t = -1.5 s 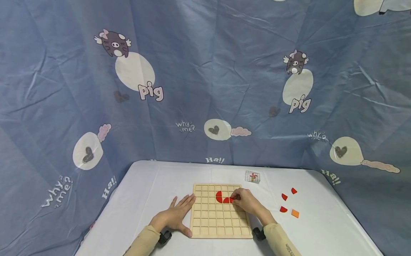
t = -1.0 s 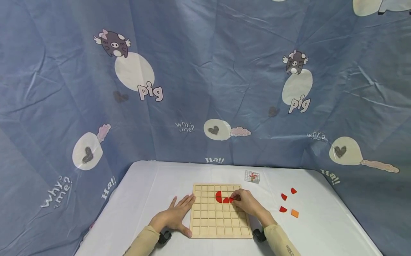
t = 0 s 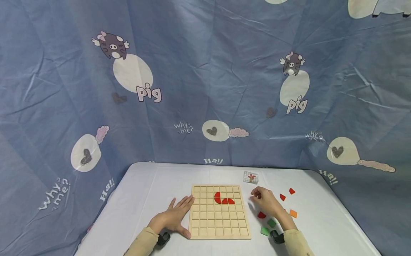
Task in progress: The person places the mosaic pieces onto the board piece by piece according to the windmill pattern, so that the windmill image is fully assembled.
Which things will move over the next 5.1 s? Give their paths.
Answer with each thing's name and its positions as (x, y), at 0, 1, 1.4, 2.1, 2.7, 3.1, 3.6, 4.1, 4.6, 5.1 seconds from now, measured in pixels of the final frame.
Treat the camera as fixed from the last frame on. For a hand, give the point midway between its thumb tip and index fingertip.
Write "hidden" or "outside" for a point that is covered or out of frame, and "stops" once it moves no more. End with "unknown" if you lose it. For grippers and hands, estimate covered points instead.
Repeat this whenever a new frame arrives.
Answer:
red quarter-circle mosaic piece: (292, 191) (292, 191) (292, 190) (293, 190) (293, 191) (293, 192) (288, 190) (266, 189) (235, 194) (217, 203)
right hand: (247, 196) (288, 189) (289, 190) (288, 192) (288, 194) (289, 194) (283, 192) (261, 190) (231, 196) (212, 203)

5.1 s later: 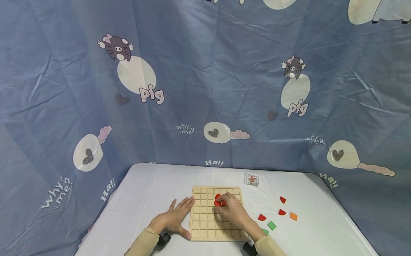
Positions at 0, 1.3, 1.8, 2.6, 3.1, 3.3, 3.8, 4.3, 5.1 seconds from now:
red quarter-circle mosaic piece: (218, 204) (211, 208) stops
right hand: (213, 204) (206, 209) (207, 209) (210, 208) (232, 209) (242, 210) (257, 216) stops

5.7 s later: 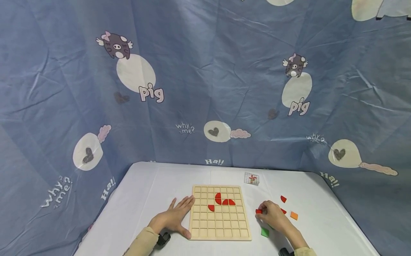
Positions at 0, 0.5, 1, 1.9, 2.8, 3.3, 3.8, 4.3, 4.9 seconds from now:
red quarter-circle mosaic piece: (259, 211) (244, 206) (225, 206) (219, 208) stops
right hand: (253, 213) (238, 208) (219, 207) (213, 210) (212, 209) (214, 208) (214, 208) (228, 202) (267, 195)

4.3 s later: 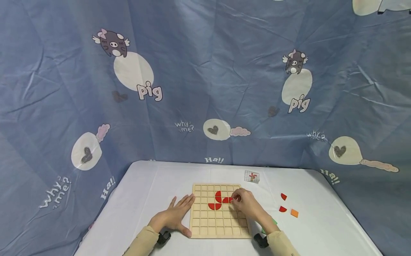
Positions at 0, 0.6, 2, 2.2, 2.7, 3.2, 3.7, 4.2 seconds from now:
red quarter-circle mosaic piece: (284, 196) hidden (282, 197) (282, 197) (283, 197) (284, 197) (281, 196) (262, 196)
right hand: (228, 200) (267, 193) (279, 198) (279, 198) (279, 197) (279, 198) (276, 198) (257, 197)

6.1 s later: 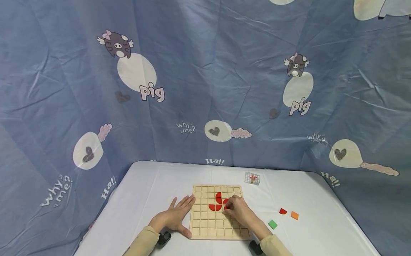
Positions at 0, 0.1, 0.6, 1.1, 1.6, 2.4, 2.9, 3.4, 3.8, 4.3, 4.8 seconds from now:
right hand: (220, 209) (220, 209) (221, 209) (219, 210) (221, 209) (220, 209) (221, 209) (230, 208) (248, 209) (276, 210) (280, 212)

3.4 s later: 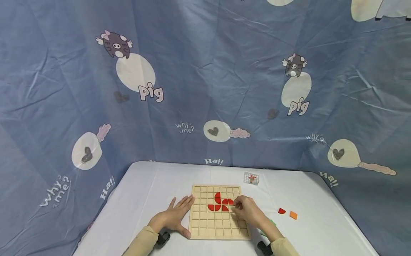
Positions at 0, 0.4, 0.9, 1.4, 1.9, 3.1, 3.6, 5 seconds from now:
red quarter-circle mosaic piece: (281, 211) (281, 211) (281, 211) (282, 211) (281, 211) (278, 208) (278, 208) (233, 212)
right hand: (229, 208) (247, 209) (275, 210) (279, 212) (277, 212) (272, 208) (272, 209) (227, 213)

